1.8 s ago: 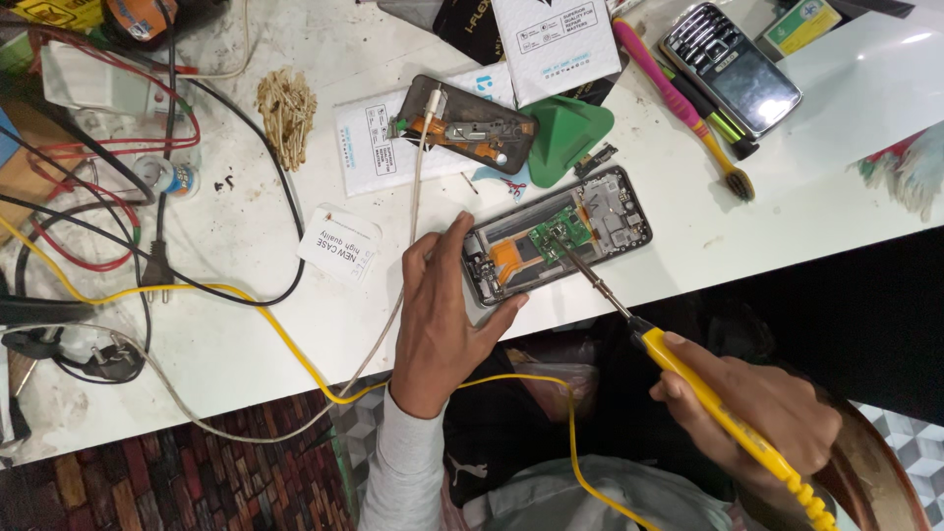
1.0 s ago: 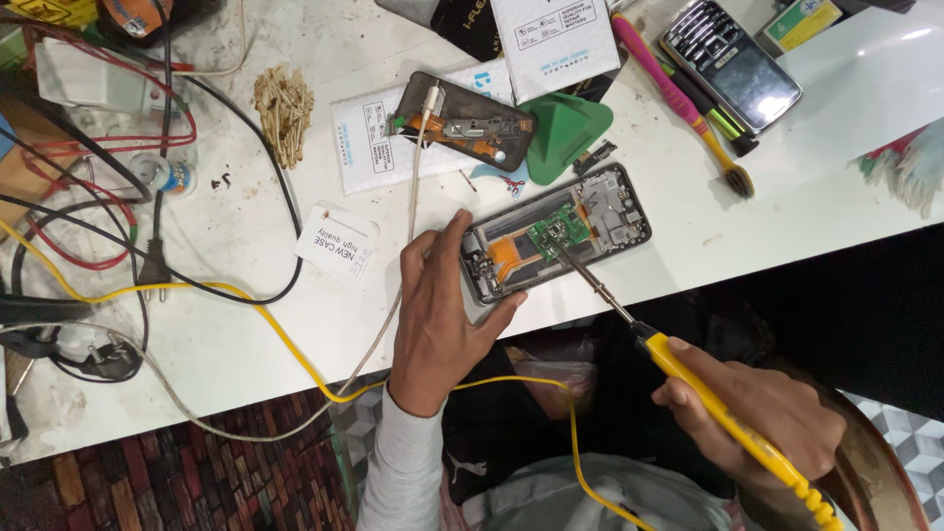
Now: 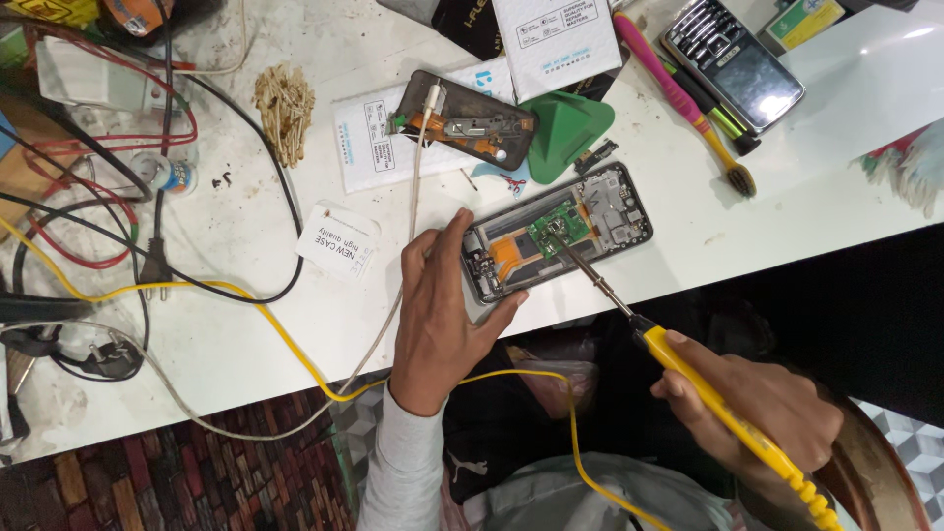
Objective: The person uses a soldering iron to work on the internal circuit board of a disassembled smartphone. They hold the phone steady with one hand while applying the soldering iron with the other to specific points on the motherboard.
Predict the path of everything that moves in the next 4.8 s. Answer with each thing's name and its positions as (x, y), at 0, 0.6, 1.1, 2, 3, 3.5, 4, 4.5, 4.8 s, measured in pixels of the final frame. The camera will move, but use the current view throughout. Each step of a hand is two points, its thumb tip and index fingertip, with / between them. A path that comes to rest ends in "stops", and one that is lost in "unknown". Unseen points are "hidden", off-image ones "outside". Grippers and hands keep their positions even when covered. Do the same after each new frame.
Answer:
right hand: (664, 359)/(683, 324) (672, 366)/(691, 331) (671, 374)/(689, 343) (661, 377)/(675, 343) (666, 375)/(674, 340) (664, 371)/(671, 336) (663, 376)/(673, 340) (663, 377)/(671, 338) (668, 373)/(680, 340)

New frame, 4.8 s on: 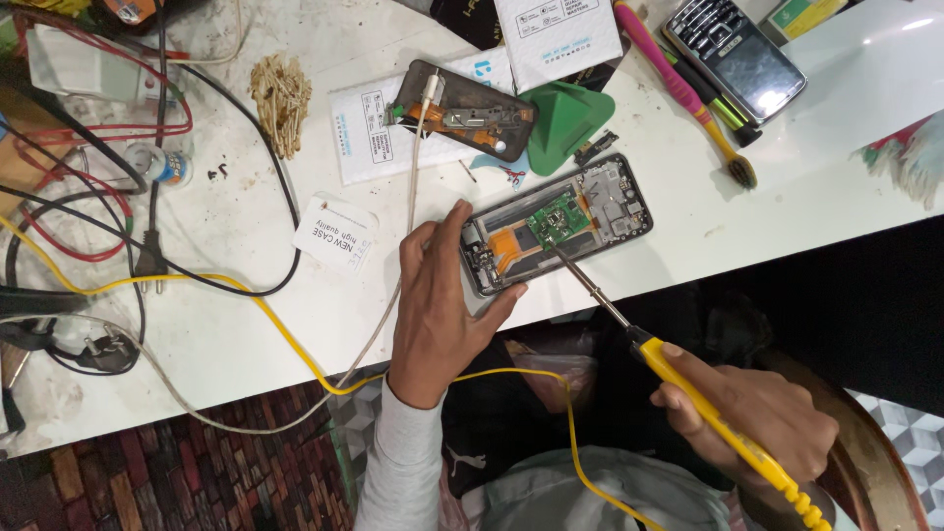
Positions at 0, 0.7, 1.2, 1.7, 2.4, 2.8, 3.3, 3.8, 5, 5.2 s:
yellow soldering iron: (701, 401) (726, 402) (713, 395) (711, 396) (705, 396) (706, 386) (716, 368) (719, 370) (728, 366) (729, 366)
right hand: (666, 369)/(679, 336) (687, 375)/(701, 340) (677, 367)/(691, 334) (675, 365)/(687, 334) (667, 373)/(679, 332) (658, 369)/(670, 321) (656, 362)/(657, 304) (663, 360)/(660, 304) (668, 358)/(668, 302) (670, 359)/(668, 301)

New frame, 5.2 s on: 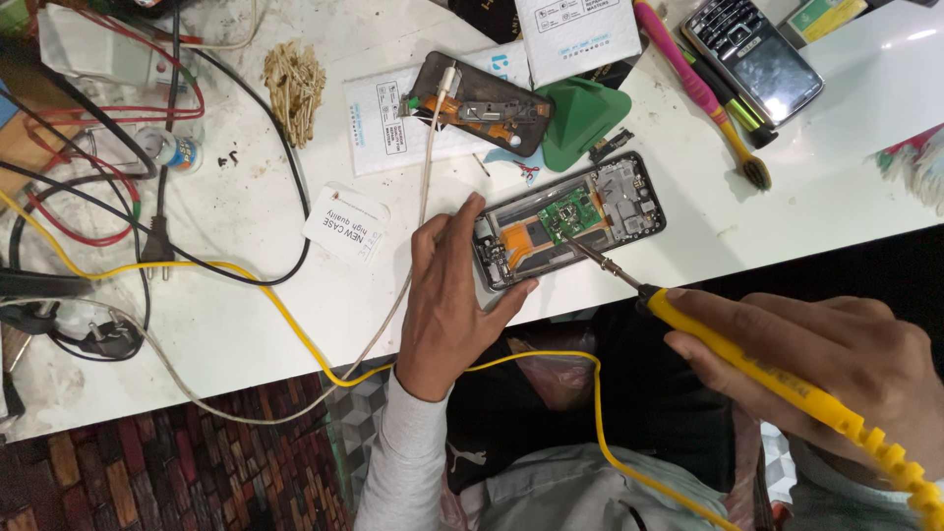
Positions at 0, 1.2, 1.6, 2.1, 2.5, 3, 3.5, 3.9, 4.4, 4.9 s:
yellow soldering iron: (742, 360) (756, 353) (755, 356) (755, 358) (757, 360) (763, 358) (741, 381) (733, 382) (725, 372) (724, 380)
right hand: (682, 354)/(679, 295) (698, 342)/(703, 286) (690, 338)/(705, 289) (690, 338)/(704, 290) (691, 332)/(705, 291) (699, 332)/(713, 290) (710, 348)/(718, 318) (709, 361)/(717, 331) (706, 356)/(710, 328) (702, 368)/(706, 341)

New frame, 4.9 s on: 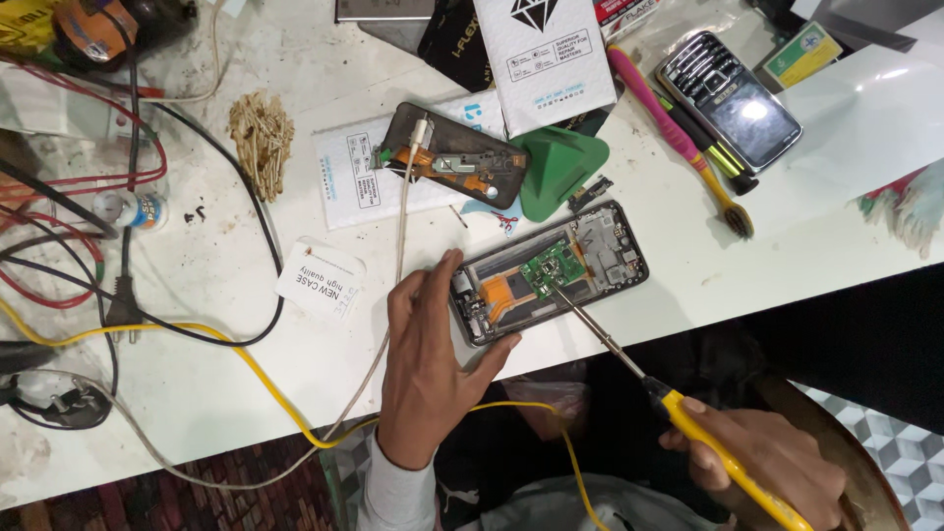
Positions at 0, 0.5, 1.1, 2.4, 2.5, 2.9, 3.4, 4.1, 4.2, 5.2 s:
right hand: (689, 432)/(692, 402) (686, 434)/(691, 405) (680, 438)/(686, 407) (677, 438)/(682, 402) (681, 426)/(689, 396) (684, 425)/(697, 392) (688, 420)/(701, 394) (687, 417)/(701, 392) stops

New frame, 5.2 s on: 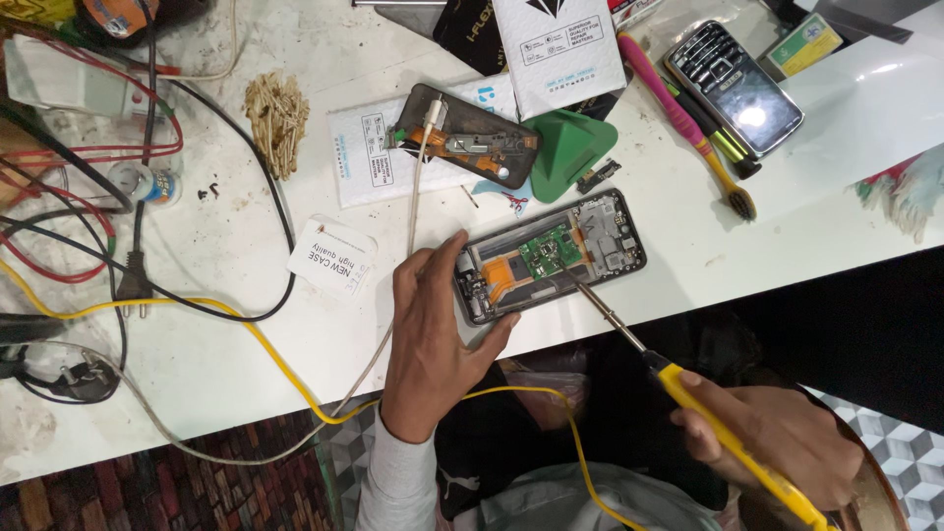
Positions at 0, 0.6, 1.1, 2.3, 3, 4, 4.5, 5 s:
right hand: (687, 392)/(700, 367) (677, 396)/(690, 367) (680, 395)/(693, 368) (678, 397)/(690, 370) (669, 393)/(682, 369) stops

